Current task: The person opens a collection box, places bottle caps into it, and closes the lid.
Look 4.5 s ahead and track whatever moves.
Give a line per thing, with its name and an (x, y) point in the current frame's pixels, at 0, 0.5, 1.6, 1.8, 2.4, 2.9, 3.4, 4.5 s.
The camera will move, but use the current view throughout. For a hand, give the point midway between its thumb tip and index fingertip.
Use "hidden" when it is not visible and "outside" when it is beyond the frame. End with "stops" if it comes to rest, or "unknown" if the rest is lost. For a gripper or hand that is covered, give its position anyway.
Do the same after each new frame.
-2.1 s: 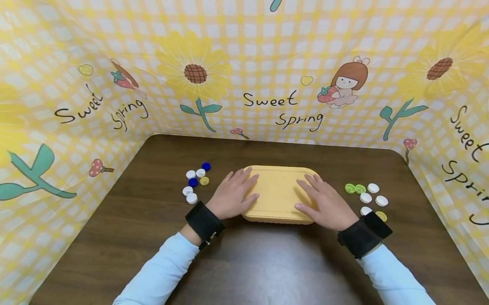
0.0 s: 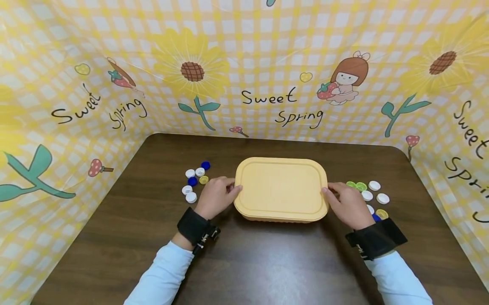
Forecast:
yellow plastic box lid: (281, 188) (282, 192) (284, 228) (282, 235) (279, 252) (278, 258) stops
left hand: (231, 189) (229, 188) (222, 222) (220, 228) (220, 241) (219, 247) (219, 247) (224, 177)
right hand: (315, 187) (321, 194) (325, 230) (325, 238) (320, 256) (317, 262) (316, 261) (324, 189)

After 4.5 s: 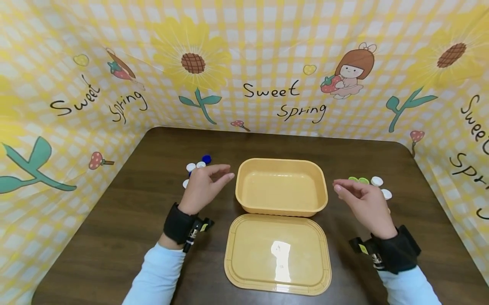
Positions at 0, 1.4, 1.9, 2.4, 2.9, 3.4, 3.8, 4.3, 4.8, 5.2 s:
white bottle cap: (387, 194) (387, 194) (387, 194) (387, 194) (384, 194) (384, 195) (385, 193) (347, 161) (292, 162) (266, 169)
left hand: (225, 172) (234, 175) stops
right hand: (326, 184) (316, 181) (321, 180) (376, 180) (372, 190) (371, 191) (373, 189) (335, 158) (279, 161) (255, 170)

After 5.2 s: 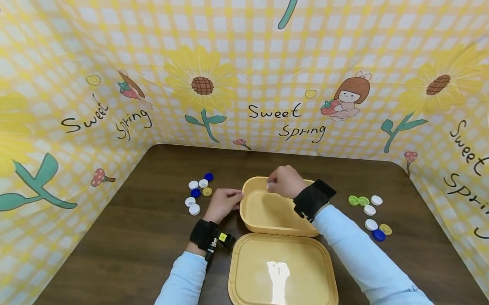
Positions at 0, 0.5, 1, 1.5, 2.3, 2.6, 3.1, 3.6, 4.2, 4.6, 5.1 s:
white bottle cap: (270, 186) (256, 195) hidden hidden (253, 196) stops
right hand: (259, 186) (247, 195) (246, 197) (242, 196) (257, 178) (279, 169) (331, 171) (364, 185) (378, 207) (378, 218) (375, 224)

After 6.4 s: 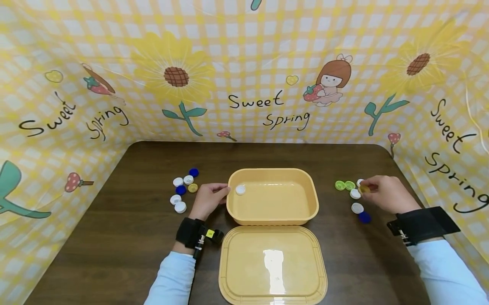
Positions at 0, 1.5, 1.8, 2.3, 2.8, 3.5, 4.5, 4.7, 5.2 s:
yellow bottle cap: (365, 188) (292, 172) (280, 173) (263, 177) (254, 184) (250, 187) stops
right hand: (351, 189) (282, 172) (269, 174) (252, 180) (246, 188) (245, 190) (244, 192) (244, 192) (246, 188)

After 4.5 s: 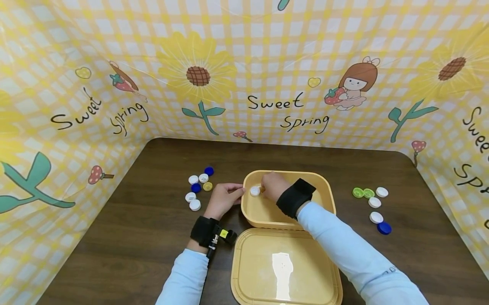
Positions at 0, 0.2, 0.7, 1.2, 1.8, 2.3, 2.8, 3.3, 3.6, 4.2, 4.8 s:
right hand: (259, 193) (259, 194) (262, 189) (286, 169) (337, 177) (362, 196) (373, 217) (372, 222) (372, 224) (372, 225) (375, 221)

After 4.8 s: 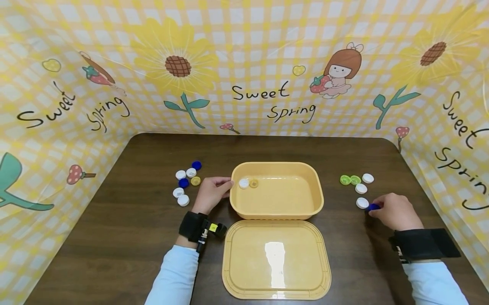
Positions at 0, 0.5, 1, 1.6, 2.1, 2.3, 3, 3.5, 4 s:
blue bottle cap: (373, 207) (358, 187) (335, 173) (299, 167) (277, 171) (271, 173) (262, 181) stops
right hand: (361, 209) (346, 189) (322, 175) (288, 168) (268, 175) (263, 177) (260, 181) stops

